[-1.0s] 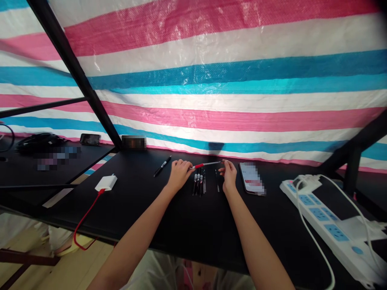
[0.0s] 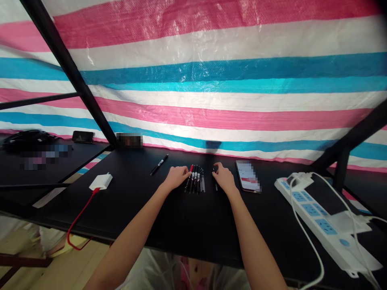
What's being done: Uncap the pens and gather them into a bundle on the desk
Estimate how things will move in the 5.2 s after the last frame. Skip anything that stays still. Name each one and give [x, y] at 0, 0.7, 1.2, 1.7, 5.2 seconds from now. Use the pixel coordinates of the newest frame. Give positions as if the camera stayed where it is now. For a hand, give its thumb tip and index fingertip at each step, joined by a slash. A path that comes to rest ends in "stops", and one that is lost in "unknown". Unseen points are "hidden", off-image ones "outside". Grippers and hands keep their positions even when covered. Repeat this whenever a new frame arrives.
black pen: [159, 165] [160, 163] [194, 165] [196, 167] [182, 177]
left hand: [191, 172]/[187, 176] [161, 163]/[158, 162] [194, 168]/[194, 165] [196, 169]/[197, 167] unknown
right hand: [214, 173]/[214, 167] [206, 173]/[204, 166] [208, 165]/[203, 167] [211, 163]/[205, 159] [210, 172]/[206, 170]

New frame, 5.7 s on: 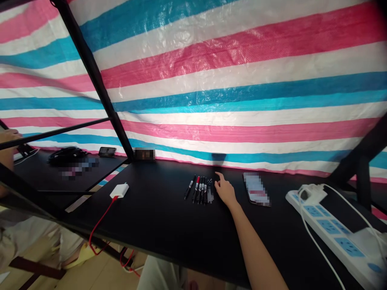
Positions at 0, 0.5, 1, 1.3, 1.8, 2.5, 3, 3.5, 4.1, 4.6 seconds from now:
red pen: [197, 188] [197, 188] [197, 188] [197, 188] [197, 188] [197, 188] [197, 188] [197, 188] [195, 185] [196, 177]
black pen: [190, 187] [190, 187] [191, 182] [189, 177] [200, 177] [201, 178] [194, 170] [178, 173] [175, 178] [175, 178]
thin pen refill: hidden hidden hidden hidden hidden hidden hidden [211, 188] [217, 185] [213, 177]
thin pen refill: hidden [213, 190] [215, 191] [214, 189] [216, 181] [219, 175] hidden hidden hidden hidden
right hand: [217, 182]/[217, 174] [214, 185]/[217, 188] [220, 187]/[221, 186] [217, 186]/[218, 187] [219, 176]/[216, 178] [224, 174]/[221, 174] [217, 173]/[217, 176] [212, 186]/[217, 187] [219, 188]/[221, 188] [218, 173]/[215, 175]

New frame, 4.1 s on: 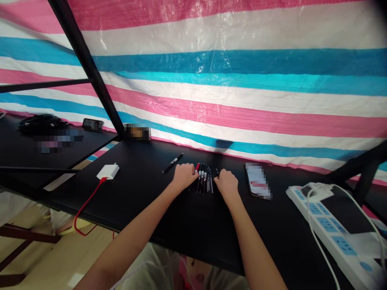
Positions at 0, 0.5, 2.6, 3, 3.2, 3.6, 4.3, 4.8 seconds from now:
red pen: [195, 172] [198, 164] [175, 161] [176, 160] [174, 160] stops
thin pen refill: [218, 174] [215, 166] hidden hidden hidden hidden hidden hidden
left hand: [196, 172]/[192, 173] [197, 166]/[194, 165] [177, 159]/[175, 160] [180, 159]/[178, 157] [178, 159]/[175, 159] [174, 157]/[172, 158] [179, 157]/[177, 156] [203, 175]/[197, 176]
right hand: [220, 177]/[221, 177] [222, 162]/[218, 163] unknown

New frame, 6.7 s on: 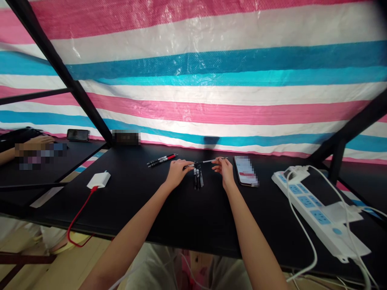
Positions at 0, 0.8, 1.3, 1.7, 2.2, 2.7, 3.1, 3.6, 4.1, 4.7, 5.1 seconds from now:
black pen: [191, 165] [166, 160] [165, 162] [165, 160] [163, 162] stops
black pen: [195, 176] [195, 176] [195, 176] [195, 176] [194, 174] [192, 171] [193, 165] [197, 166] [196, 166] [168, 164] [167, 163]
thin pen refill: [202, 177] [202, 177] [202, 177] [202, 177] [201, 177] [203, 172] [208, 166] [219, 160] hidden hidden hidden
left hand: [194, 168]/[194, 164] [168, 162]/[169, 162] [167, 161]/[167, 161] [166, 160]/[166, 160] [196, 170]/[191, 169] [192, 171]/[189, 171] [194, 167]/[192, 168] [197, 168]/[195, 168] [197, 168]/[195, 168] [169, 162]/[167, 164] [167, 162]/[166, 162]
right hand: [219, 159]/[216, 159] [207, 166]/[202, 165] [208, 166]/[203, 166] [208, 167]/[203, 167] [201, 173]/[203, 173] [207, 174]/[208, 173] [209, 165]/[208, 167] [224, 159]/[222, 159] [211, 161]/[209, 160] [213, 161]/[210, 161] [218, 159]/[215, 157]

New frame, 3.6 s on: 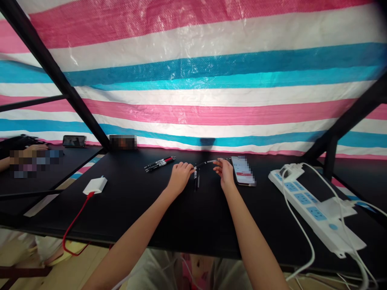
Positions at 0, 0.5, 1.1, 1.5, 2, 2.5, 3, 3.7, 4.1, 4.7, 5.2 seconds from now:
black pen: [194, 168] [193, 168] [165, 167] [164, 166] [160, 168] stops
black pen: [195, 179] [195, 179] [195, 179] [195, 179] [195, 179] [185, 170] [190, 168] [190, 169] [192, 169] [190, 169] [189, 170]
thin pen refill: [199, 180] [199, 180] [199, 180] [199, 180] [199, 177] [206, 169] [209, 162] stops
left hand: [194, 170]/[193, 170] [194, 170]/[193, 170] [166, 165]/[165, 167] [164, 164]/[163, 165] [186, 168]/[183, 169] [186, 171]/[185, 172] [193, 172]/[192, 169] stops
right hand: [221, 160]/[218, 160] [208, 162]/[206, 161] [209, 162]/[207, 162] [214, 160]/[212, 159] [199, 174]/[202, 174] [208, 173]/[209, 174] [215, 161]/[214, 161] stops

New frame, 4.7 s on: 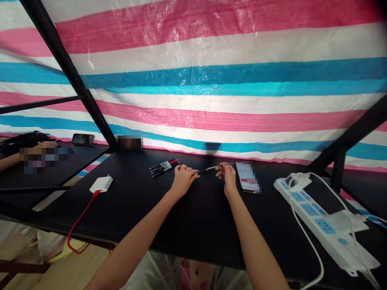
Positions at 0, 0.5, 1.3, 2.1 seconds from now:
black pen: [196, 172] [194, 174] [177, 170] [168, 170]
left hand: [199, 175]/[199, 172] [198, 176]/[199, 173] [180, 169]/[177, 169] [171, 167]/[171, 168]
right hand: [223, 165]/[222, 165] [221, 166]/[220, 166] [203, 177]/[201, 173] [202, 178]/[199, 176]

